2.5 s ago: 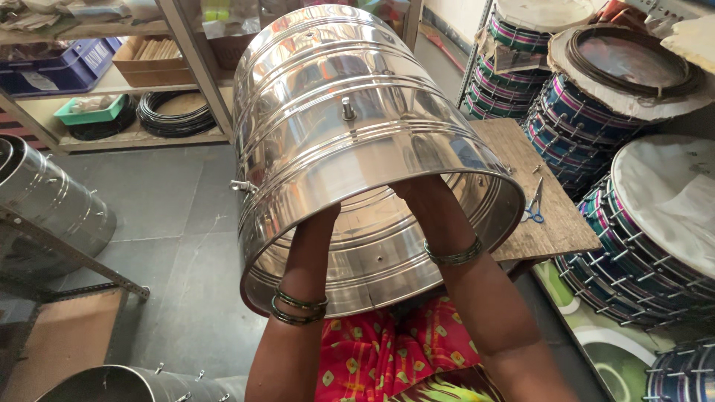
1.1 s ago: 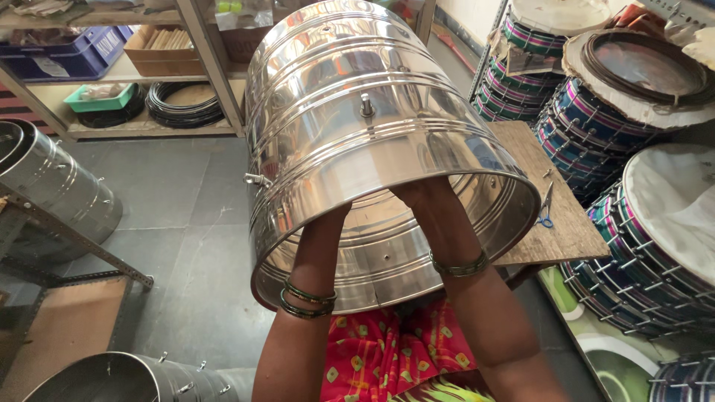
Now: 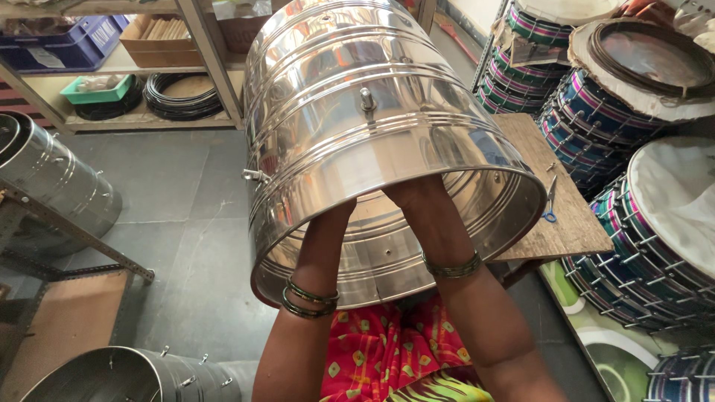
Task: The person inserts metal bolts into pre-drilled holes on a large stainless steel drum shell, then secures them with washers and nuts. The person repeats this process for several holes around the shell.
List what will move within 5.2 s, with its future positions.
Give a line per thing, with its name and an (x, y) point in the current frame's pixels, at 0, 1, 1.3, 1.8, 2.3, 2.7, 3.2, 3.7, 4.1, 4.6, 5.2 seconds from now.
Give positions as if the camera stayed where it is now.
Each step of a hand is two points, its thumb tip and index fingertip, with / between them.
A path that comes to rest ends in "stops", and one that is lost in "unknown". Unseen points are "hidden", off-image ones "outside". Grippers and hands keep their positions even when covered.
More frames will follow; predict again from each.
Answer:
left hand: (352, 158)/(345, 142) (414, 83)/(398, 61) (398, 95)/(389, 86) (404, 86)/(392, 86) (403, 95)/(372, 98) (392, 96)/(368, 95) (392, 100)/(376, 96) (388, 97)/(376, 94) (376, 99)/(364, 93) (381, 99)/(371, 93) (384, 101)/(372, 93)
right hand: (388, 135)/(377, 123) (393, 130)/(377, 126) (405, 126)/(392, 120) (405, 128)/(389, 124) (374, 152)/(380, 138) (397, 130)/(379, 121) (390, 123)/(366, 113) (387, 125)/(363, 113) (384, 131)/(362, 121) (384, 127)/(359, 114) (378, 130)/(359, 122)

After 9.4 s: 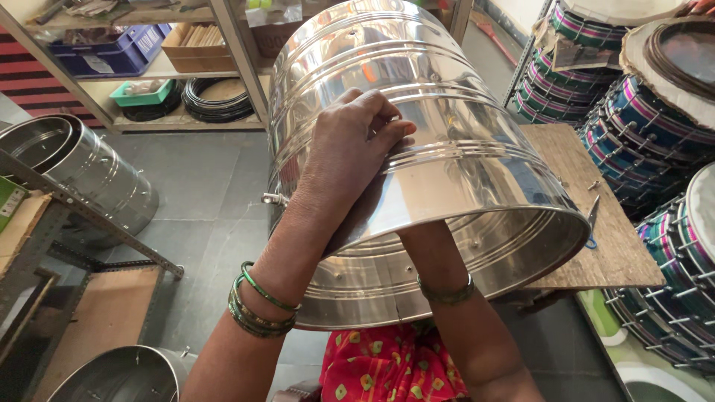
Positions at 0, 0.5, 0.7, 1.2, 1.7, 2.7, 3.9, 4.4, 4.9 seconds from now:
left hand: (407, 127)/(393, 118) (407, 127)/(393, 117) (407, 126)/(393, 116) (409, 126)/(395, 117) (407, 125)/(393, 116) (395, 124)/(386, 122) (394, 124)/(381, 119) (390, 126)/(381, 120) (357, 106)/(356, 87)
right hand: (406, 140)/(380, 131) (406, 144)/(381, 133) (407, 144)/(381, 131) (409, 142)/(381, 127) (408, 147)/(386, 137) (397, 161)/(384, 150) (390, 174)/(392, 156) (402, 166)/(392, 155) (404, 208)/(396, 200)

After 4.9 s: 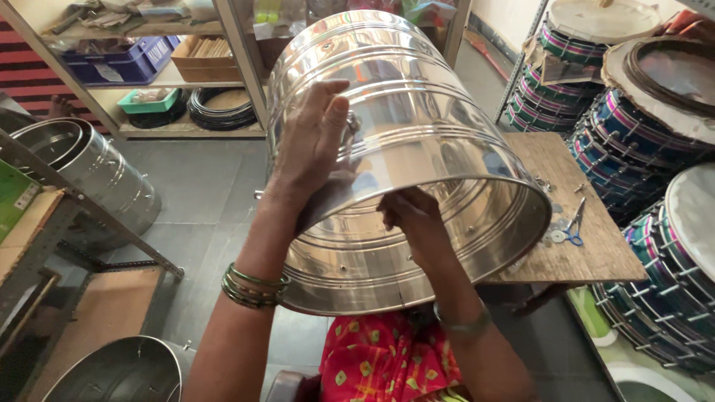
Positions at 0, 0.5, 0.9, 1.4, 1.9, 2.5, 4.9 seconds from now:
large stainless steel drum shell: (394, 163) (377, 173) (377, 180) (396, 162) (391, 175) (400, 170) hidden
left hand: (347, 98)/(346, 83) (300, 224)/(300, 166) (257, 232)/(258, 191) (268, 243)/(256, 213) (366, 205)/(333, 150) (337, 204)/(333, 137) unknown
right hand: (391, 200)/(384, 193) (514, 227)/(540, 201) (501, 232)/(508, 211) (544, 209)/(540, 178) (510, 200)/(509, 175) (500, 207)/(501, 181) (505, 273)/(504, 266)

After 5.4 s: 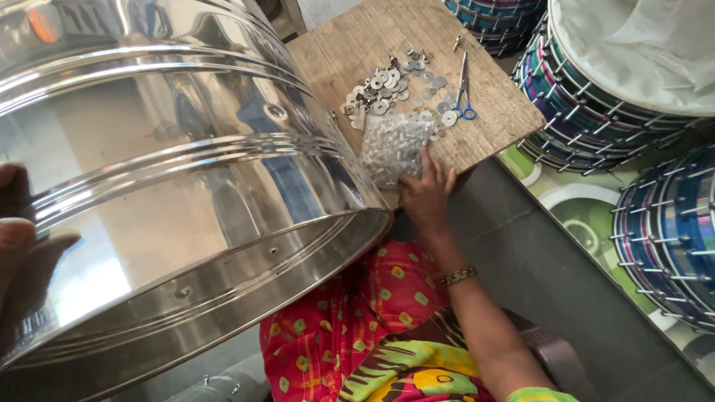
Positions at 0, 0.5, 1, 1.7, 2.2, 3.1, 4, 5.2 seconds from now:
large stainless steel drum shell: (168, 184) (161, 185) (153, 194) (142, 201) (140, 201) (157, 188) stops
small metal bolt: hidden hidden hidden hidden hidden hidden (271, 326) (247, 290)
left hand: (93, 220)/(51, 174) (64, 230)/(17, 173) (79, 218)/(19, 169) (66, 215)/(11, 164) (68, 208)/(15, 162) outside (254, 331)/(254, 313) (239, 302)/(234, 291)
right hand: (405, 186)/(400, 178) (417, 181)/(420, 176) (402, 199)/(402, 183) (411, 184)/(413, 177) (395, 184)/(403, 171) (440, 197)/(446, 186) (275, 308)/(273, 300) (260, 279)/(254, 275)

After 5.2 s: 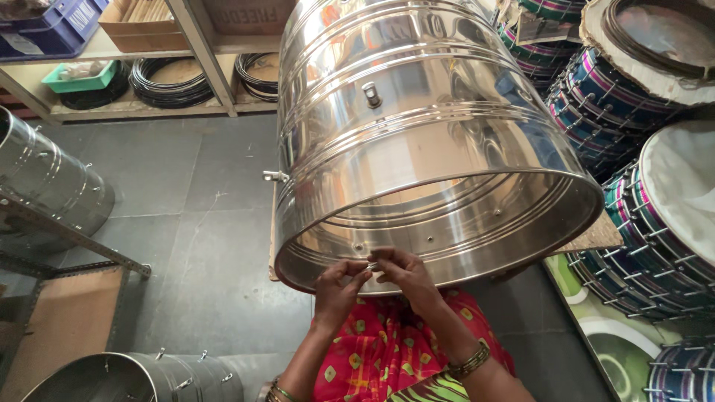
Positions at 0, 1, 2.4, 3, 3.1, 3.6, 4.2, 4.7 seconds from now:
small metal bolt: (372, 267) (373, 268) (368, 268) (363, 262) (364, 265) (363, 276) (392, 273) (378, 279)
left hand: (369, 272)/(364, 263) (368, 272)/(364, 268) (365, 272)/(360, 271) (360, 268)/(355, 267) (360, 268)/(355, 269) (359, 283)/(353, 282) (387, 280)/(384, 276) (374, 286)/(371, 282)
right hand: (383, 262)/(376, 258) (386, 264)/(377, 258) (399, 274)/(394, 275) (486, 289)/(475, 281) (511, 263)/(502, 258) (550, 211)/(549, 211) (543, 211)/(543, 210) (541, 214)/(545, 216)

